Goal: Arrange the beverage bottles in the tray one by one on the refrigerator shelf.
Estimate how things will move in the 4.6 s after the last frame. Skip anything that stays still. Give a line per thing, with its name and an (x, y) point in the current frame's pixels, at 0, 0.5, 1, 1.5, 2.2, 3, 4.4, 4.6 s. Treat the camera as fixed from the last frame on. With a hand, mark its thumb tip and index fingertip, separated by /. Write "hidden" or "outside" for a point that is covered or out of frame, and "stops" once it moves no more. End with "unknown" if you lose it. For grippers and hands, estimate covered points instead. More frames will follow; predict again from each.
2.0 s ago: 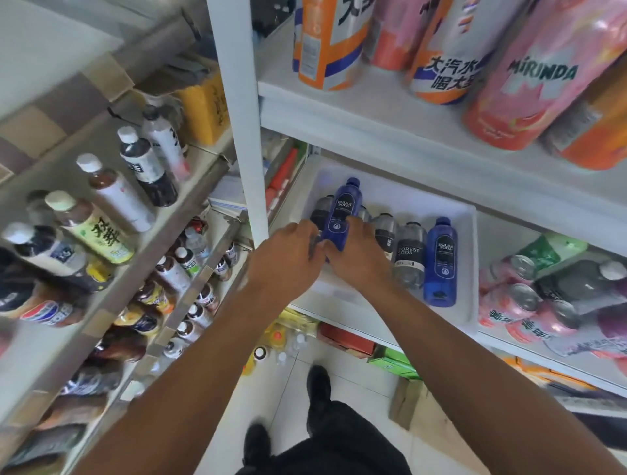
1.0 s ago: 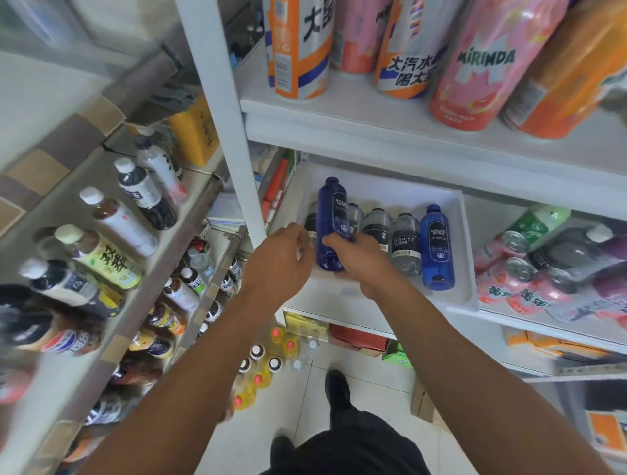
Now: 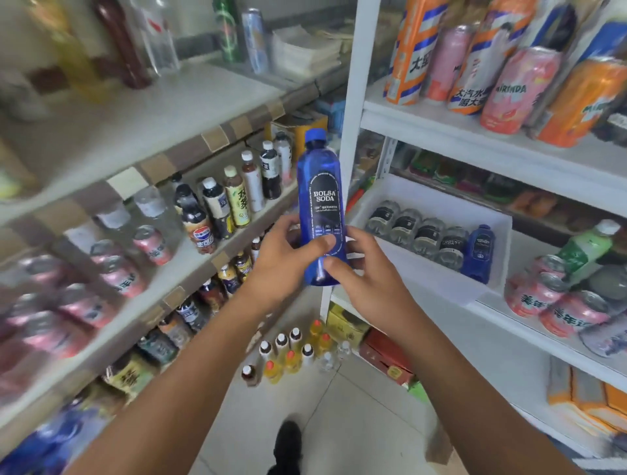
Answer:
blue Bolsa Soda bottle: (320, 211) (108, 225) outside outside outside outside outside outside
left hand: (332, 243)/(317, 225) (154, 283)/(125, 237) outside outside outside outside outside outside
right hand: (326, 257)/(332, 230) (88, 257)/(128, 222) outside outside outside outside outside outside

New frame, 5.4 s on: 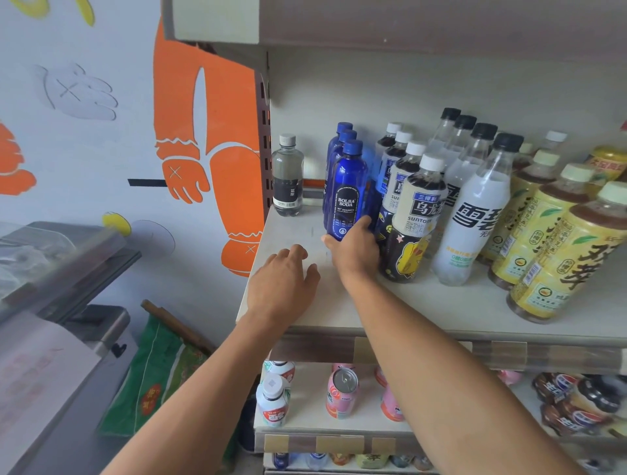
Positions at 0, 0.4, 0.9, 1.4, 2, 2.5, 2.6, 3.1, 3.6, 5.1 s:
left hand: (313, 259)/(303, 248) (310, 258)/(300, 248) (405, 292)/(396, 272) outside unknown
right hand: (325, 235)/(358, 226) (325, 237)/(356, 229) (425, 305)/(436, 287) outside unknown

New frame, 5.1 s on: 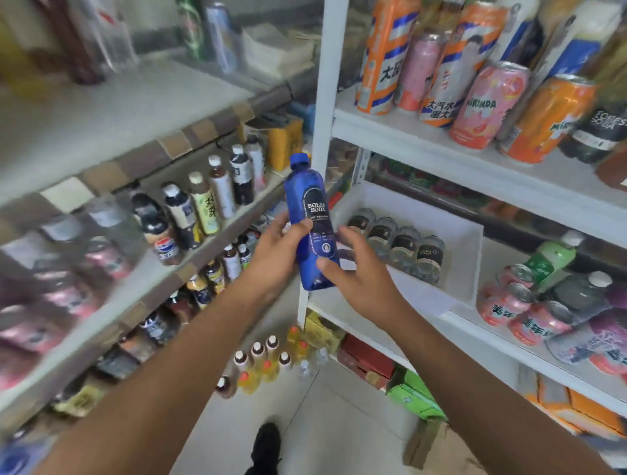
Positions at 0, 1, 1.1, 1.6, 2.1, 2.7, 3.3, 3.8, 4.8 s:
blue Bolsa Soda bottle: (312, 222) outside outside hidden hidden outside outside outside hidden
left hand: (311, 223)/(311, 216) outside outside unknown
right hand: (318, 261)/(328, 231) outside outside unknown

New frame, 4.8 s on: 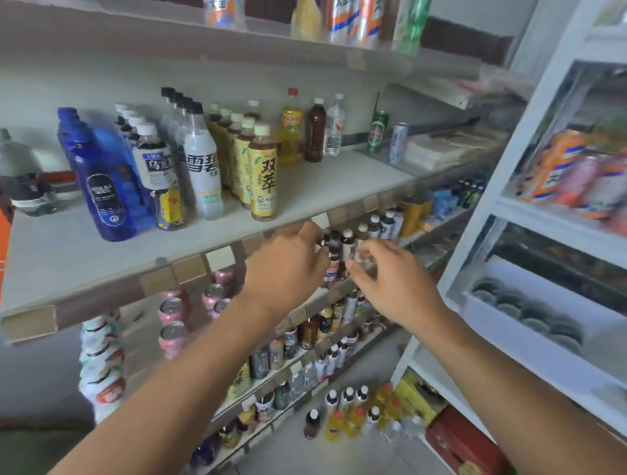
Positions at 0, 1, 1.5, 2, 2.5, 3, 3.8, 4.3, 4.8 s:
clear Forest Soda bottle with black label: (566, 336) (566, 336) (566, 336) (566, 336) (566, 334) (573, 332) (505, 280) (436, 246) (335, 255)
left hand: (324, 245)/(318, 233) (529, 270)/(521, 265) (523, 273)/(520, 272) (550, 288)/(545, 285) (555, 295)/(548, 294) (555, 299)/(549, 296) (503, 274)/(494, 282) (440, 247)/(429, 255) (342, 263)/(323, 255)
right hand: (349, 260)/(358, 248) (549, 296)/(552, 296) (564, 315)/(570, 316) (571, 328)/(587, 328) (558, 329)/(579, 335) (564, 328)/(579, 333) (500, 288)/(516, 275) (439, 264)/(452, 245) (344, 290)/(352, 255)

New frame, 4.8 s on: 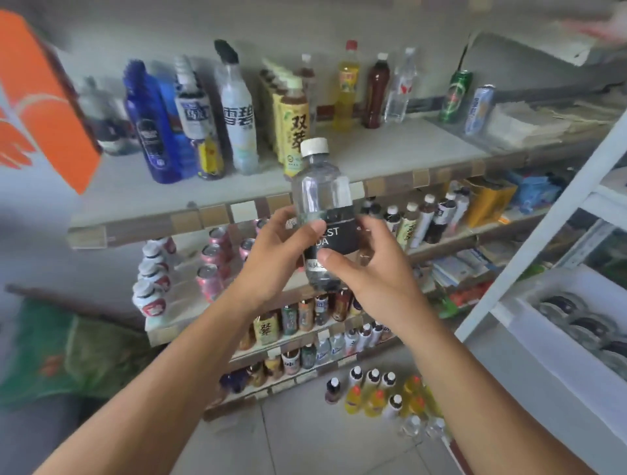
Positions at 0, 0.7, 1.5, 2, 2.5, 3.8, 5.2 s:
clear Forest Soda bottle with black label: (324, 217) (51, 177) (48, 148) (86, 142) (94, 131) (98, 126) (86, 134)
left hand: (325, 226)/(317, 217) (42, 179)/(61, 171) (33, 143)/(43, 138) (57, 166)/(58, 166) (64, 171)/(65, 166) (69, 169)/(68, 164) (230, 210)/(235, 196)
right hand: (318, 253)/(341, 220) (37, 216)/(70, 178) (24, 171)/(62, 158) (67, 161)/(103, 147) (81, 154)/(113, 137) (80, 148)/(116, 134) (250, 217)/(268, 200)

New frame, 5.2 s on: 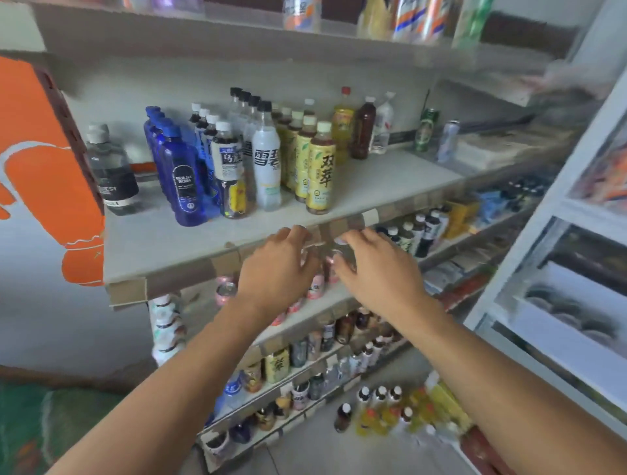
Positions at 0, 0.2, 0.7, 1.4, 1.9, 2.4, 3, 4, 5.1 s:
clear Forest Soda bottle with black label: (597, 331) (597, 331) (597, 331) (597, 331) (597, 331) (601, 331) (615, 332) (544, 273) (350, 246)
left hand: (312, 247)/(308, 233) (418, 272)/(408, 258) (572, 313)/(557, 300) (585, 298)/(580, 289) (601, 297)/(593, 294) (603, 303)/(594, 299) (603, 304)/(596, 298) (545, 271)/(536, 279) (345, 259)/(346, 252)
right hand: (336, 252)/(342, 234) (444, 280)/(448, 262) (596, 332)/(599, 321) (606, 320)/(614, 318) outside (604, 320)/(625, 337) (615, 331)/(615, 343) (554, 295)/(552, 281) (357, 284)/(359, 258)

